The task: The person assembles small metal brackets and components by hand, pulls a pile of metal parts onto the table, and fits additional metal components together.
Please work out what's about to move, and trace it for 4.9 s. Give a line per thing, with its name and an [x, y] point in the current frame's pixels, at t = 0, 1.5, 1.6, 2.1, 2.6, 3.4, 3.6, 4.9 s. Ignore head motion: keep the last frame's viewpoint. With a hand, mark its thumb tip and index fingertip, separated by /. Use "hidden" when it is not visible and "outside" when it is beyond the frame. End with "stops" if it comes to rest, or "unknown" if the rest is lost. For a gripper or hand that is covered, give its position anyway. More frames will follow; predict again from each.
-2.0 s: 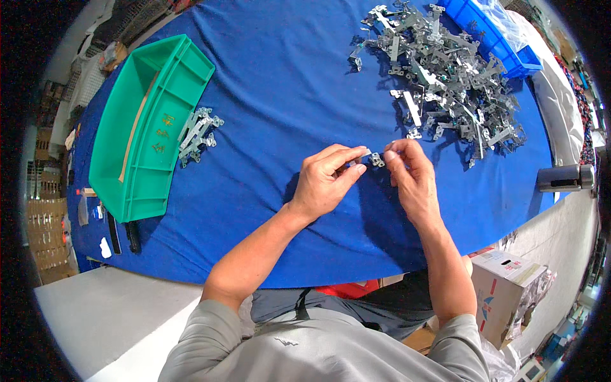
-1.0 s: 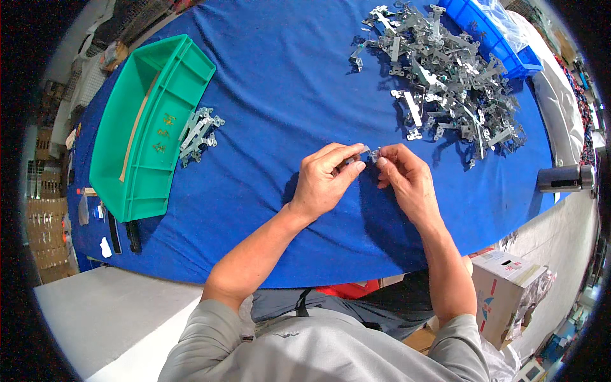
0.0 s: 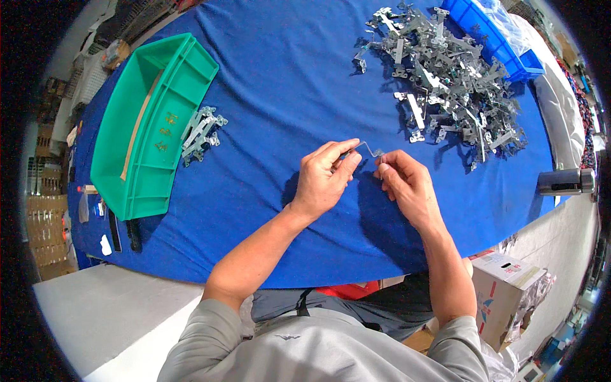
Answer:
bent silver metal bracket: [360, 146] [363, 151] [363, 155] [358, 145] [360, 146] [364, 158] [365, 158] [360, 160]
small thin metal pin: [379, 160] hidden hidden [379, 160] [380, 161] [391, 154] [395, 151] hidden
left hand: [357, 156]/[358, 142] [360, 161]/[362, 145] [361, 163]/[363, 147] [357, 156]/[357, 141] [359, 158]/[358, 143] [363, 167]/[366, 150] stops
right hand: [383, 165]/[379, 166] [382, 162]/[381, 159] [383, 160]/[382, 159] [384, 161]/[377, 165] [384, 164]/[382, 164] [381, 164]/[381, 161] [392, 155]/[390, 153] [381, 165]/[382, 164]

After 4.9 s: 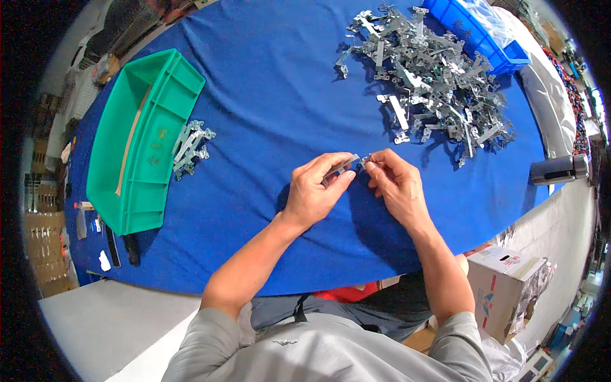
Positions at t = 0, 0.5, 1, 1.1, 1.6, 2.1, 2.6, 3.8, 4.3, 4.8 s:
bent silver metal bracket: [347, 164] [346, 159] [338, 170] [329, 176] [324, 171] [335, 164] [346, 170] [336, 162] [348, 169] [337, 161]
small thin metal pin: hidden hidden [347, 168] [346, 170] [351, 159] [357, 163] [357, 158] [352, 163] [356, 160] [353, 164]
left hand: [351, 173]/[351, 156] [340, 167]/[341, 151] [332, 158]/[336, 142] [328, 155]/[334, 144] [323, 154]/[327, 143] [329, 157]/[334, 144] [337, 167]/[340, 154] [327, 154]/[332, 149] [340, 167]/[344, 156] [327, 155]/[332, 149]
right hand: [369, 168]/[369, 167] [366, 176]/[362, 167] [350, 179]/[350, 178] [349, 180]/[350, 176] [359, 170]/[359, 167] [360, 170]/[361, 167] [361, 164]/[351, 169] [357, 170]/[354, 171] [360, 165]/[353, 169] [358, 170]/[355, 177]

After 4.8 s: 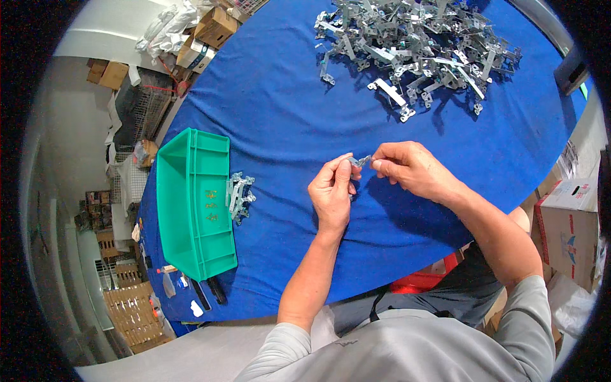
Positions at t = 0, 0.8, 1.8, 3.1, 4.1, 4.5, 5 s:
bent silver metal bracket: [357, 162] [372, 171] [359, 162] [352, 163] [369, 167] [372, 171] [363, 165]
left hand: [345, 161]/[349, 153] [362, 171]/[363, 161] [345, 162]/[350, 154] [341, 161]/[344, 153] [358, 167]/[358, 158] [362, 170]/[363, 160] [349, 163]/[353, 156]
right hand: [376, 164]/[378, 170] [376, 160]/[376, 166] [378, 164]/[380, 165] [382, 152]/[382, 153] [380, 161]/[376, 155] [375, 164]/[374, 169] [377, 165]/[380, 167]

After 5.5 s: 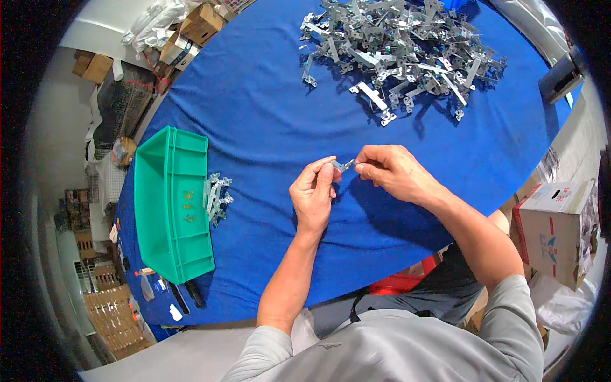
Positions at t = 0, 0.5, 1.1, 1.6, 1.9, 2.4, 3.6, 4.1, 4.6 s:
bent silver metal bracket: [341, 167] [353, 171] [340, 165] [344, 164] [348, 165] [354, 168] [349, 166] [344, 163] [350, 165]
small thin metal pin: [354, 163] [355, 160] [356, 161] [356, 165] [358, 164] [359, 148] hidden [357, 165] hidden
left hand: [329, 164]/[333, 158] [341, 171]/[340, 159] [330, 164]/[333, 156] [332, 164]/[333, 157] [338, 166]/[337, 158] [344, 169]/[342, 161] [341, 167]/[339, 158] [333, 164]/[332, 156] [340, 166]/[338, 157]
right hand: [358, 168]/[361, 169] [362, 162]/[356, 165] [360, 165]/[360, 168] [359, 170]/[361, 170] [362, 169]/[363, 165] [362, 155]/[363, 152] [360, 169]/[362, 165] [359, 170]/[361, 174] [361, 169]/[364, 164]

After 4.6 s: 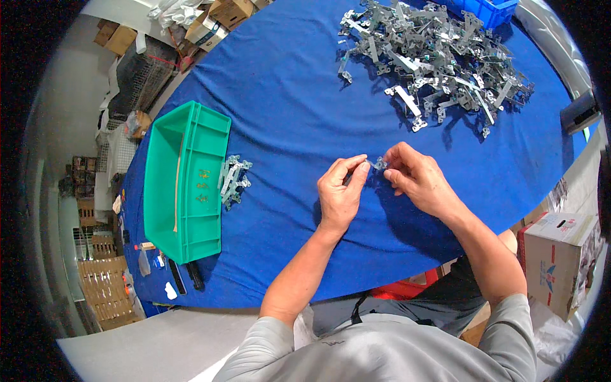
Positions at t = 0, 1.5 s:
right hand: [386, 170]/[389, 166] [392, 155]/[395, 154]

